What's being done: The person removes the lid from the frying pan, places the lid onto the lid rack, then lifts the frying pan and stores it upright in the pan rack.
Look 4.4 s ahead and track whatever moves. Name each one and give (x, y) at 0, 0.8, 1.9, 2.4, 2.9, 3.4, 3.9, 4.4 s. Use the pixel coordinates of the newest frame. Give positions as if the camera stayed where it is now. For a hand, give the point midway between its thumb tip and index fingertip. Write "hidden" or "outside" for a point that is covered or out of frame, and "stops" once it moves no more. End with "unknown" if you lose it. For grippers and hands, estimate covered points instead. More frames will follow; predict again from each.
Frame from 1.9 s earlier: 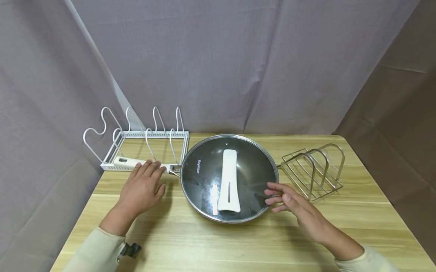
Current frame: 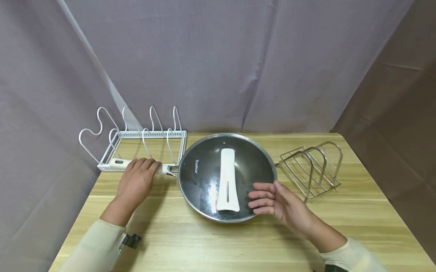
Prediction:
right hand: (270, 184) (256, 183) (246, 179) (243, 178) (235, 178) (233, 180) (228, 183) (228, 183)

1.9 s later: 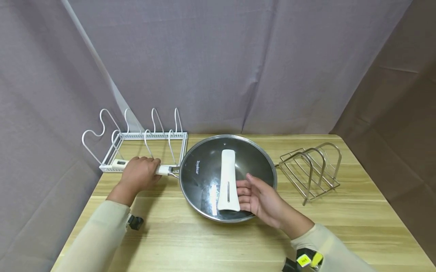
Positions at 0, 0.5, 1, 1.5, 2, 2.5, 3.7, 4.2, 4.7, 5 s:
right hand: (247, 179) (243, 179) (235, 178) (233, 181) (229, 184) stops

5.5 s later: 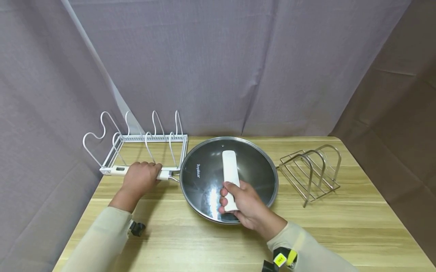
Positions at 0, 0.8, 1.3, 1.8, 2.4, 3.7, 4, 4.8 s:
glass pan lid with white handle: (230, 180) (234, 177) (237, 174) (241, 171) (246, 169) (251, 167) (254, 167) (259, 166)
left hand: (165, 174) (165, 174) (165, 174) (165, 174) (165, 174) (177, 170) (185, 170) (191, 171)
right hand: (230, 184) (234, 182) (238, 180) (241, 179) (246, 176) (251, 176) (253, 175) (258, 175)

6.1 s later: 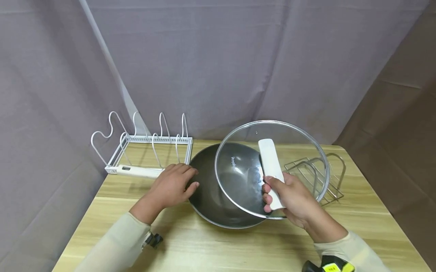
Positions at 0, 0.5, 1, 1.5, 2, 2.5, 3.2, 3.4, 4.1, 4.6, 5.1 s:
glass pan lid with white handle: (272, 169) (277, 168) (281, 165) (285, 161) (289, 160) (295, 159) (301, 155) (302, 155) (307, 153) (310, 153) (313, 152)
left hand: (204, 177) (206, 177) (208, 177) (209, 177) (211, 178) (213, 178) (214, 178) (214, 177) (217, 177) (220, 177) (223, 177)
right hand: (271, 179) (274, 178) (277, 178) (279, 178) (282, 179) (287, 180) (289, 178) (290, 178) (293, 178) (296, 177) (299, 178)

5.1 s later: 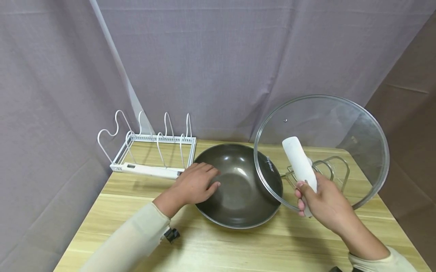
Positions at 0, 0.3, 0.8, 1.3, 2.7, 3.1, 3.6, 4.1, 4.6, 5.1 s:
glass pan lid with white handle: (320, 155) (323, 154) (327, 154) (330, 154) (338, 151) (341, 151) (346, 152) (348, 152) stops
left hand: (227, 178) (231, 179) (236, 179) (242, 180) (251, 177) (251, 176) (254, 174) (256, 172) (262, 170) (265, 169)
right hand: (304, 181) (306, 181) (310, 181) (310, 181) (316, 180) (318, 180) (322, 182) (324, 182) stops

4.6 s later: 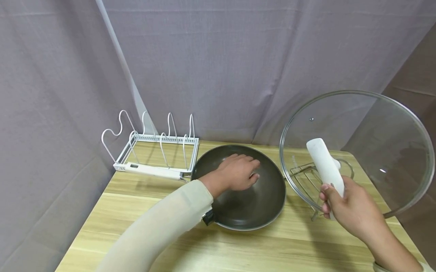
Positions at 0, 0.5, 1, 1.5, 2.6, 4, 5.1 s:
glass pan lid with white handle: (355, 155) (356, 155) (359, 155) (362, 152) (368, 149) (378, 142) (387, 138)
left hand: (265, 171) (268, 170) (272, 171) (276, 172) (278, 173) (283, 173) (285, 174)
right hand: (329, 186) (330, 186) (332, 187) (335, 186) (341, 183) (349, 179) (356, 176)

